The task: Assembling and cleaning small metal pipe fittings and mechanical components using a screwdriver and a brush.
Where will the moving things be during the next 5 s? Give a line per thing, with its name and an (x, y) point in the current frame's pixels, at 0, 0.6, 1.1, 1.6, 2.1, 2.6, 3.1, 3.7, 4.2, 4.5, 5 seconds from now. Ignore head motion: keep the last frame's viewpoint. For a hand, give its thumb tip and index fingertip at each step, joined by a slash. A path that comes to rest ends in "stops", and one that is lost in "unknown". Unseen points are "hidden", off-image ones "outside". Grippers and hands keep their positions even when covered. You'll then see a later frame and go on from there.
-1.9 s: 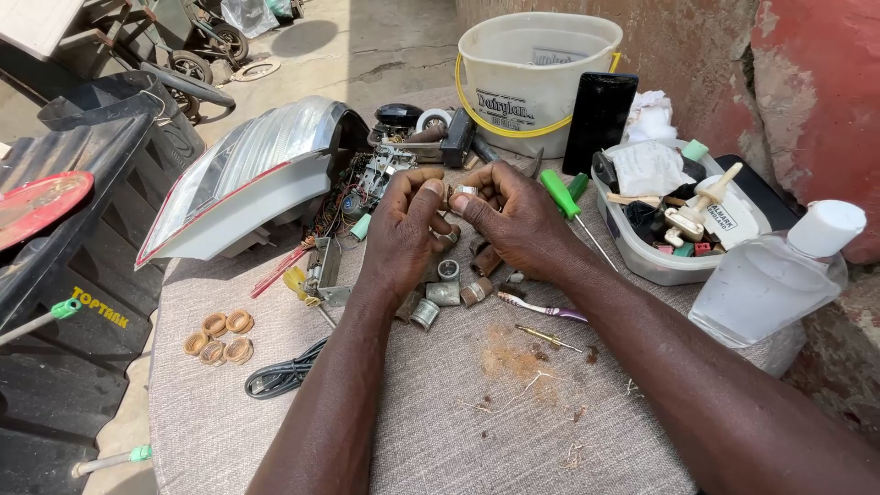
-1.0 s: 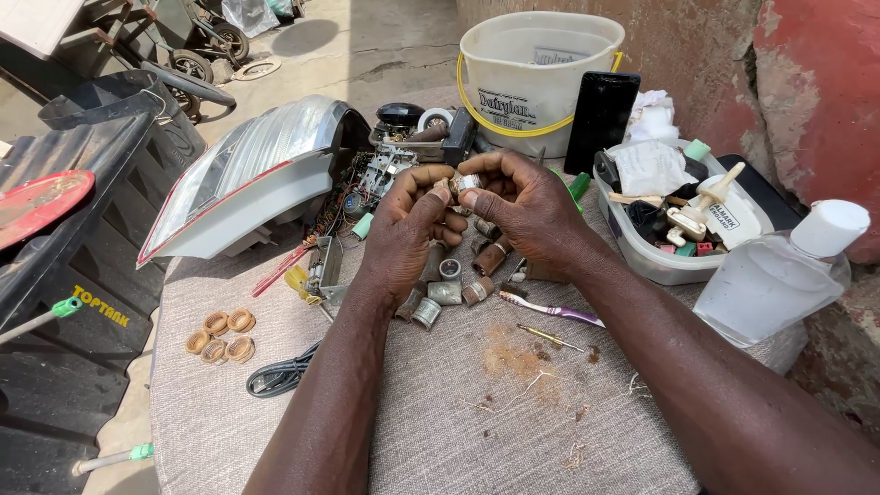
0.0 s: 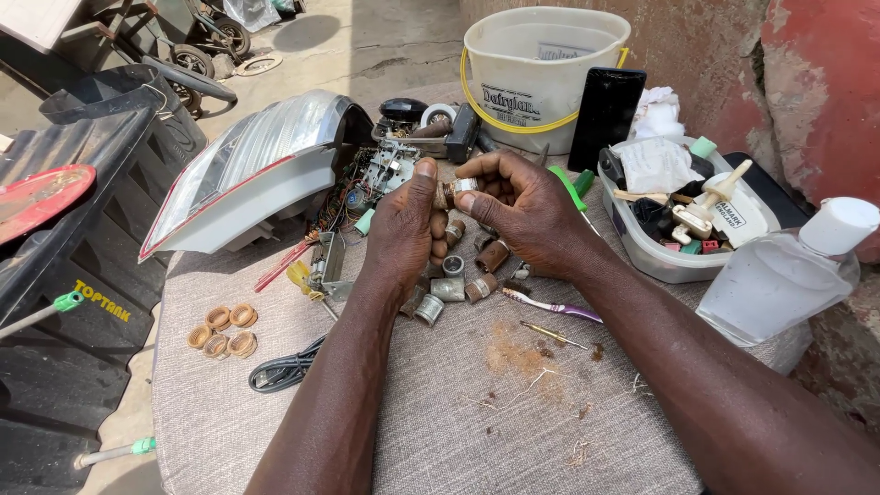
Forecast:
brass elbow pipe fitting: (441, 195) (450, 186) (438, 195) (436, 199) (442, 205) (443, 198) (444, 196) (450, 196) stops
left hand: (427, 164)/(455, 204) (447, 180)/(459, 183) (424, 162)/(443, 222) (427, 172)/(450, 218) (435, 171)/(444, 226) (432, 168)/(452, 224) (427, 168)/(451, 220) (436, 167)/(461, 203) (465, 193)/(460, 169) (443, 168)/(449, 155) (459, 190)/(461, 171)
right hand: (460, 196)/(458, 177) (476, 178)/(477, 167) (458, 198)/(459, 177) (483, 165)/(478, 162) (489, 163)/(484, 165) (472, 176)/(466, 169) (467, 182)/(463, 173) (475, 175)/(471, 178) (480, 175)/(474, 173) (475, 170)/(469, 165) (484, 167)/(480, 163)

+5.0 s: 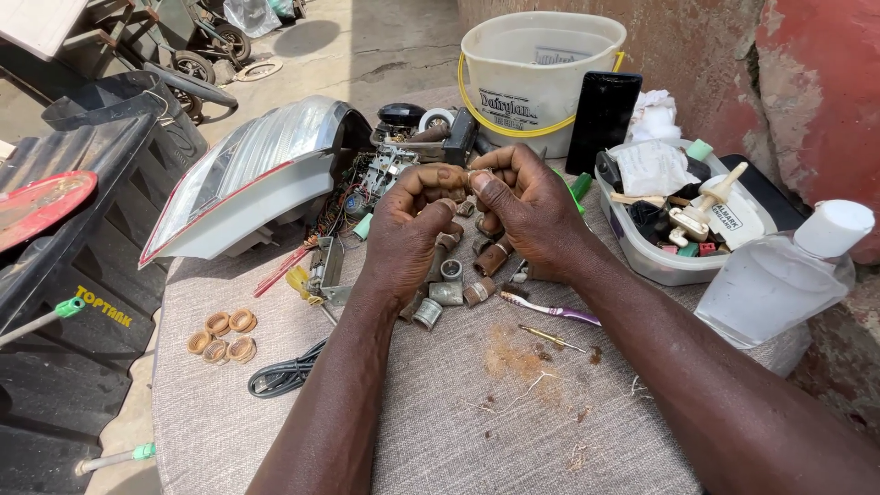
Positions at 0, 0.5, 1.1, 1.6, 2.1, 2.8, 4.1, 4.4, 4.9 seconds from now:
brass elbow pipe fitting: (448, 194) (455, 196) (456, 192) (452, 202) (457, 199) (465, 195) (452, 196) (466, 190) (462, 194)
left hand: (455, 194)/(458, 176) (457, 191)/(454, 173) (476, 204)/(461, 168) (434, 172)/(470, 221) (447, 177)/(468, 211) (460, 186)/(468, 202) (431, 167)/(464, 200) (466, 180)/(469, 192) (448, 173)/(482, 212)
right hand: (481, 171)/(476, 168) (482, 169)/(478, 169) (484, 172)/(477, 171) (468, 178)/(463, 179) (476, 172)/(470, 175) (483, 166)/(474, 170) stops

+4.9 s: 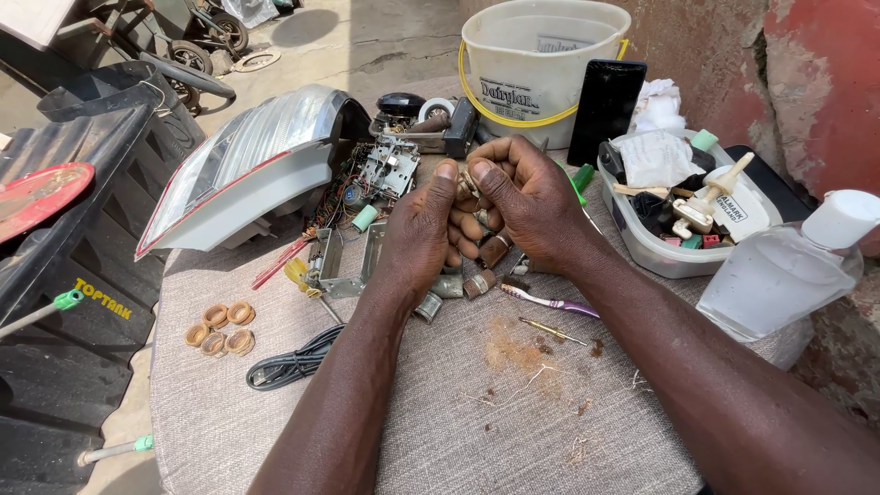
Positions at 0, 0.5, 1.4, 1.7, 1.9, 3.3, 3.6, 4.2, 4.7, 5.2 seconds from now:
left hand: (448, 164)/(482, 204) (474, 180)/(466, 170) (479, 182)/(464, 185) (459, 171)/(476, 215) (480, 183)/(465, 183) (483, 185)/(466, 185) (464, 170)/(471, 211) (461, 169)/(472, 206) (484, 187)/(465, 177) (472, 173)/(477, 199)

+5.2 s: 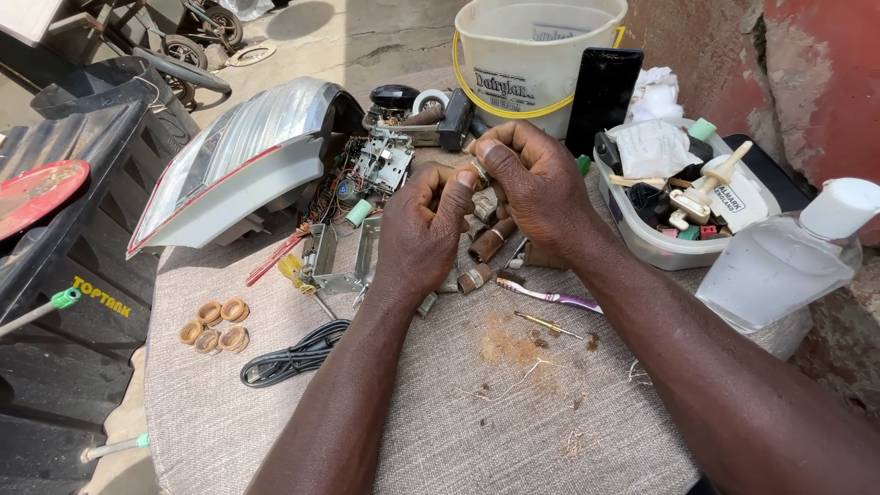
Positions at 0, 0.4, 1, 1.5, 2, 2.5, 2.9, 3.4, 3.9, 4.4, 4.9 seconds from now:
brass elbow pipe fitting: (469, 175) (466, 176) (462, 175) (467, 174) (463, 175) (467, 174) (470, 177) (459, 176) (459, 176) (452, 192) (470, 192)
threaded pipe nipple with white tape: (480, 168) (477, 166) (475, 166) (477, 165) (476, 167) (477, 164) (478, 165) (471, 166) (472, 166) (462, 182) hidden
left hand: (466, 166)/(471, 192) (473, 173)/(464, 180) (482, 181)/(458, 171) (478, 175)/(468, 185) (484, 180)/(457, 172) (480, 172)/(463, 179) (460, 163)/(473, 201) (474, 186)/(448, 164) (479, 182)/(447, 161) (424, 156)/(467, 220) (453, 169)/(462, 229)
right hand: (487, 140)/(480, 148) (488, 143)/(479, 152) (479, 140)/(468, 150) (486, 139)/(477, 151) (486, 138)/(477, 148) (487, 138)/(476, 149) (487, 137)/(476, 146) (478, 142)/(467, 149) (482, 140)/(472, 150) (477, 147)/(466, 159) (479, 142)/(471, 173)

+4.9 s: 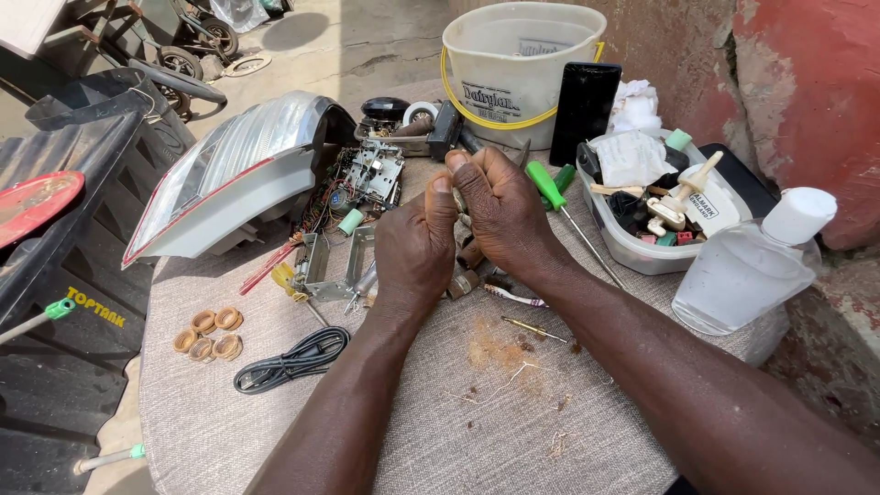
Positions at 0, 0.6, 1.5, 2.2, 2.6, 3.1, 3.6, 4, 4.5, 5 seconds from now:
brass elbow pipe fitting: (457, 201) (437, 202) (410, 203) (413, 200) (410, 200) (414, 201) (418, 200) (405, 200) (425, 190) (430, 192)
threaded pipe nipple with white tape: hidden hidden (429, 199) (434, 196) (429, 195) (434, 196) (437, 194) (451, 186) (465, 172) (470, 168)
left hand: (440, 179)/(450, 237) (465, 198)/(430, 216) (400, 178)/(428, 214) (395, 167)/(422, 219) (395, 170)/(414, 228) (404, 159)/(441, 215) (403, 171)/(422, 221) (391, 164)/(410, 217) (415, 190)/(429, 185) (423, 199)/(438, 175)
right hand: (466, 153)/(459, 182) (457, 161)/(460, 220) (451, 166)/(437, 204) (434, 213)/(437, 177) (431, 203)/(428, 178) (435, 202)/(429, 182) (430, 199)/(425, 182) (451, 191)/(447, 164) (463, 186)/(459, 156) (470, 180)/(464, 152)

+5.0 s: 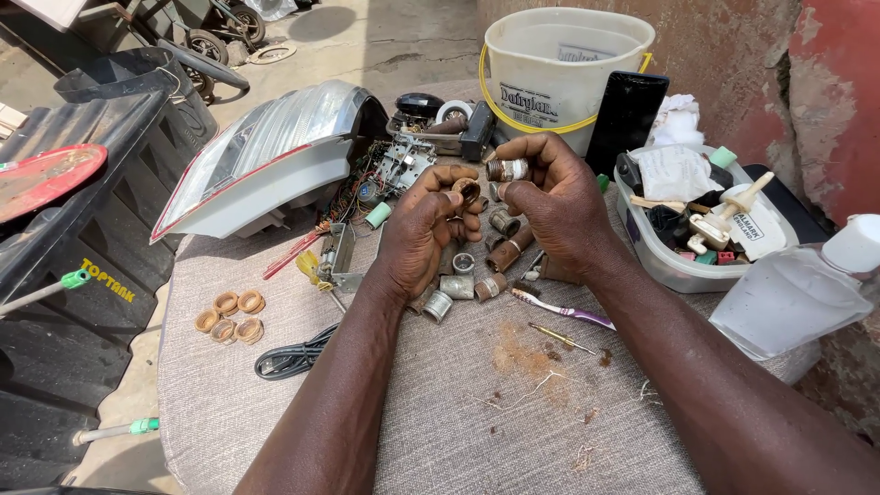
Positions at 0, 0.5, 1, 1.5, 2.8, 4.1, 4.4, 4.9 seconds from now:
brass elbow pipe fitting: (466, 191) (469, 193) (470, 195) (469, 196) (459, 189) (455, 195) (444, 191) (439, 183)
threaded pipe nipple with white tape: (507, 170) (510, 170) (515, 165) (515, 165) (479, 185) (474, 191) (481, 210) (435, 370)
left hand: (459, 197)/(475, 174) (461, 203)/(475, 174) (462, 207)/(476, 176) (462, 209)/(476, 178) (453, 177)/(463, 182) (446, 164)/(449, 200) (436, 161)/(444, 191) (428, 154)/(444, 180)
right hand: (507, 182)/(503, 153) (509, 183)/(504, 151) (515, 177)/(510, 146) (515, 177)/(510, 146) (481, 187)/(479, 159) (478, 188)/(476, 179) (491, 210)/(488, 196) (445, 373)/(447, 363)

